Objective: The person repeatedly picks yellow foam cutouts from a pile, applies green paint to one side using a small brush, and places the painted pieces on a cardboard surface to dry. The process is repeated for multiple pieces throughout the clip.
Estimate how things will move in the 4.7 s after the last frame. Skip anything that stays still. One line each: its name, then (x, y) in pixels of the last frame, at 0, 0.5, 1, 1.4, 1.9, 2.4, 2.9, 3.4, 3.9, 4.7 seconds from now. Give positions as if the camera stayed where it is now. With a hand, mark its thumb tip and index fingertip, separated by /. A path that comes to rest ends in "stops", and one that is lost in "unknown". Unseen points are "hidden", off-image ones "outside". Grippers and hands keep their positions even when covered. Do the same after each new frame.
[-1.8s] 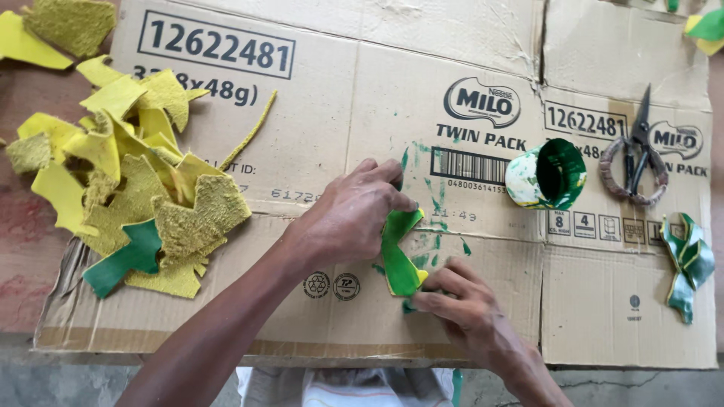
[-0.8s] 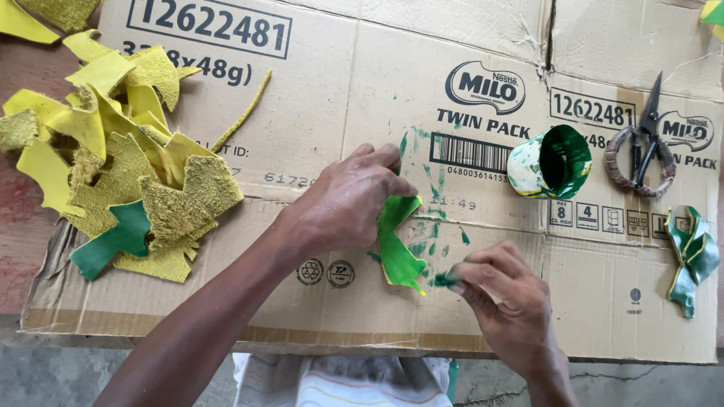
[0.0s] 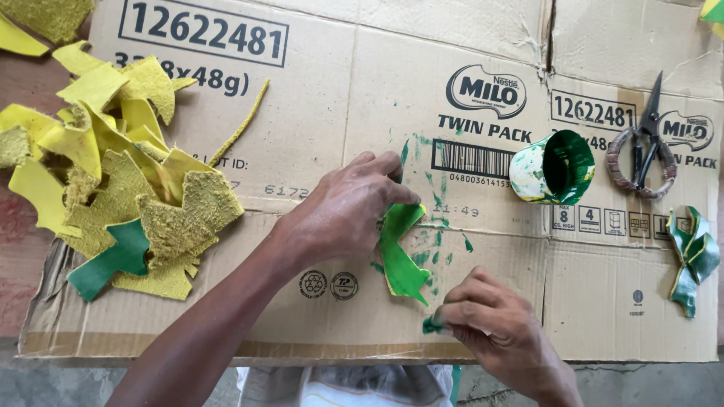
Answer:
green paint-soaked dauber: (433, 324) (384, 261) (394, 249) (461, 197) (481, 235) (510, 240) (706, 201) outside (719, 76) (633, 198)
curved green foam cutout with yellow end: (398, 251) (395, 240) (393, 259) (412, 252) (416, 240) (430, 256) (631, 154) (687, 49) (650, 43) hidden
left hand: (369, 241)/(418, 202) (373, 237)/(416, 202) (377, 242)/(421, 163) (386, 236)/(414, 145) (389, 231)/(421, 176) (402, 245)/(436, 203) (606, 136)/(634, 118) (678, 20)/(681, 16) (646, 17)/(671, 1) (541, 80)/(575, 51)
right hand: (444, 328)/(441, 318) (399, 268)/(395, 258) (401, 257)/(402, 248) (464, 205)/(470, 194) (480, 245)/(490, 232) (506, 251)/(524, 236) (694, 203)/outside outside (714, 85)/outside (552, 212)/(573, 190)

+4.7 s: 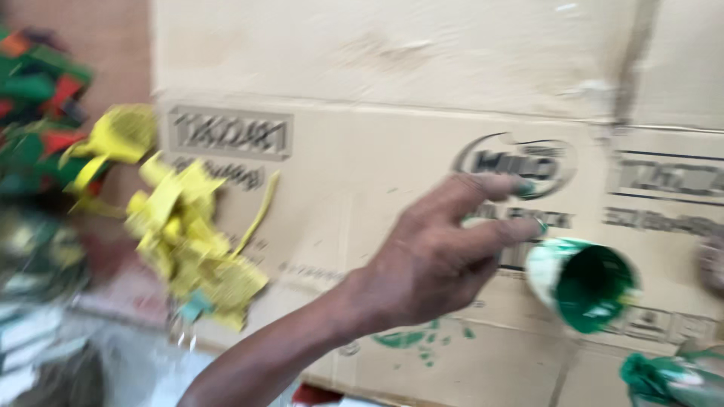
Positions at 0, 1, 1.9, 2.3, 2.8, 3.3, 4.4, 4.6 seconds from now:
green paint-soaked dauber: (645, 375) outside outside outside outside outside (189, 402) (183, 406)
large rough yellow foam scraps: (217, 329) (217, 329) (249, 317) (298, 326) (354, 388) outside (78, 324) (108, 294)
left hand: (494, 249)/(526, 234) (246, 357)/(149, 321) (276, 363)/(275, 341) (335, 385)/(368, 366) (316, 350)/(315, 341) (128, 405)/outside (139, 347)/(75, 317) (130, 320)/(107, 284)
right hand: (541, 349)/(565, 339) outside outside outside outside outside (195, 405)/(186, 400) outside/(178, 405)

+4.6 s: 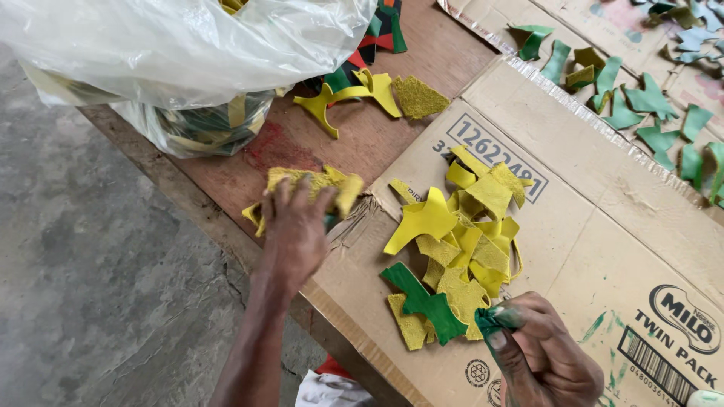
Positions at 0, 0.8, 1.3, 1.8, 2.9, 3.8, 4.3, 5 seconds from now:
green paint-soaked dauber: (489, 321) (557, 333) outside outside outside (648, 399) outside outside
three-pronged foam cutout: (423, 218) (450, 205) (581, 298) (610, 309) hidden (590, 374) (584, 361) (578, 347)
left hand: (314, 229)/(331, 187) (442, 215)/(440, 200) (565, 295)/(570, 275) (558, 348)/(589, 314) (633, 358)/(667, 332) (489, 360)/(537, 324) outside/(598, 387) outside/(601, 381)
right hand: (493, 327)/(502, 315) (557, 345)/(569, 335) outside outside outside outside/(656, 400) outside outside

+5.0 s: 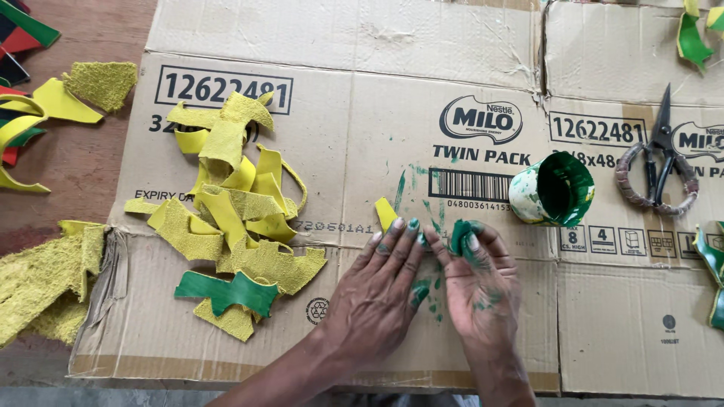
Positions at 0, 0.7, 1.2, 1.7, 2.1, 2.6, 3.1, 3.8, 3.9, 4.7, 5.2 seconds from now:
green paint-soaked dauber: (463, 237) (448, 244) (596, 182) (530, 173) (528, 199) (521, 211) (514, 221) (421, 278) (412, 272) (396, 247) (395, 261)
three-pronged foam cutout: (389, 222) (397, 248) (404, 251) (420, 248) (420, 248) (420, 248) (413, 254) (405, 260) (400, 260) (389, 271) (385, 272)
white cup of green paint: (552, 191) (552, 191) (552, 191) (510, 204) (503, 219) (493, 217) (498, 226) stops
left hand: (415, 296)/(415, 239) (369, 254)/(376, 231) (396, 277)/(398, 232) (420, 260)/(420, 208) (413, 263)/(424, 225) (478, 255)/(491, 137) (451, 252)/(453, 188) (386, 305)/(392, 266) (380, 313)/(386, 275) (381, 333)/(379, 284) (373, 339)/(368, 279)
right hand: (474, 245)/(478, 231) (452, 252)/(451, 237) (595, 188)/(605, 187) (531, 178)/(535, 168) (535, 212)/(542, 196) (507, 216)/(499, 207) (523, 230)/(519, 218) (431, 290)/(433, 276) (419, 283)/(420, 268) (403, 254)/(403, 245) (402, 270)/(399, 259)

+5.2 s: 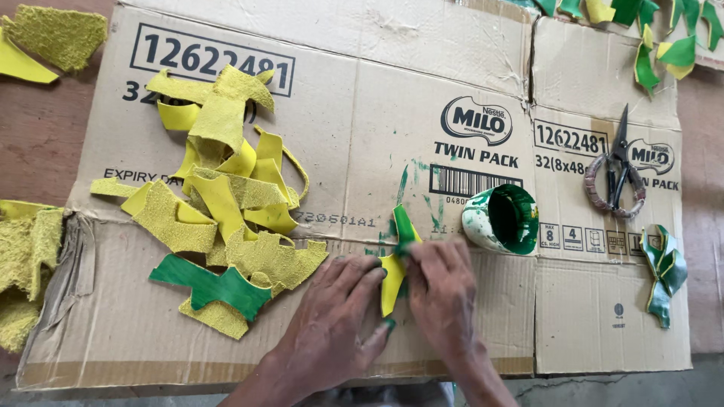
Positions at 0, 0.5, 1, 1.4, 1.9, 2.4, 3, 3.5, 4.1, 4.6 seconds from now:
green paint-soaked dauber: (403, 251) (391, 262) (388, 301) (401, 265) (430, 265) (426, 269) (415, 223) (418, 276) (384, 330) (431, 275)
three-pronged foam cutout: (396, 262) (400, 257) (413, 256) (406, 254) (409, 257) (413, 253) (406, 257) stops
left hand: (383, 330)/(379, 270) (380, 325)/(371, 263) (368, 306)/(373, 259) (380, 273)/(383, 254) (381, 277)/(387, 259) (385, 267)/(391, 251) (382, 267)/(386, 256) (379, 268)/(382, 255) stops
right hand: (408, 260)/(409, 250) (403, 276)/(401, 262) (405, 311)/(395, 294) (408, 274)/(411, 263) (429, 269)/(434, 259) (433, 272)/(434, 262) (419, 228)/(421, 221) (433, 277)/(427, 267) (401, 334)/(397, 323) (439, 280)/(439, 268)

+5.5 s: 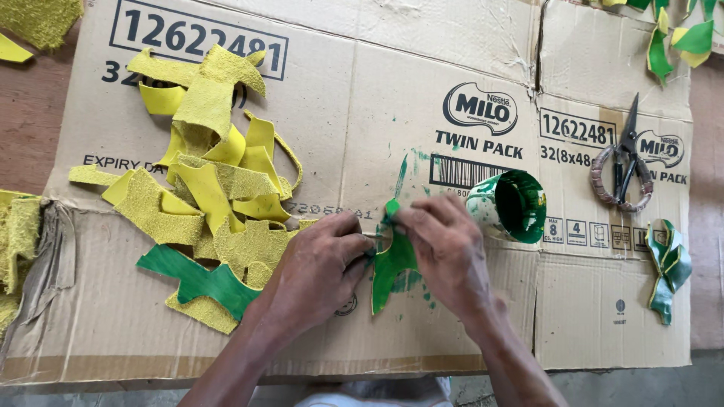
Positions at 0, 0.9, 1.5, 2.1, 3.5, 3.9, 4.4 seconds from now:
green paint-soaked dauber: (390, 219) (433, 294) (409, 258) (415, 329) (645, 119) (639, 108) (676, 131)
three-pronged foam cutout: (395, 258) (410, 260) (400, 258) (414, 255) (652, 59) (633, 39) (685, 7)
left hand: (369, 268)/(371, 251) (372, 271)/(373, 256) (370, 266)/(367, 255) (371, 258)/(375, 214) (611, 77)/(662, 7) (606, 46)/outside (600, 62)/(614, 41)
right hand: (397, 227)/(396, 218) (442, 297)/(435, 289) (418, 274)/(421, 262) (419, 336)/(426, 324) (642, 132)/(659, 116) (638, 119)/(652, 107) (674, 140)/(696, 125)

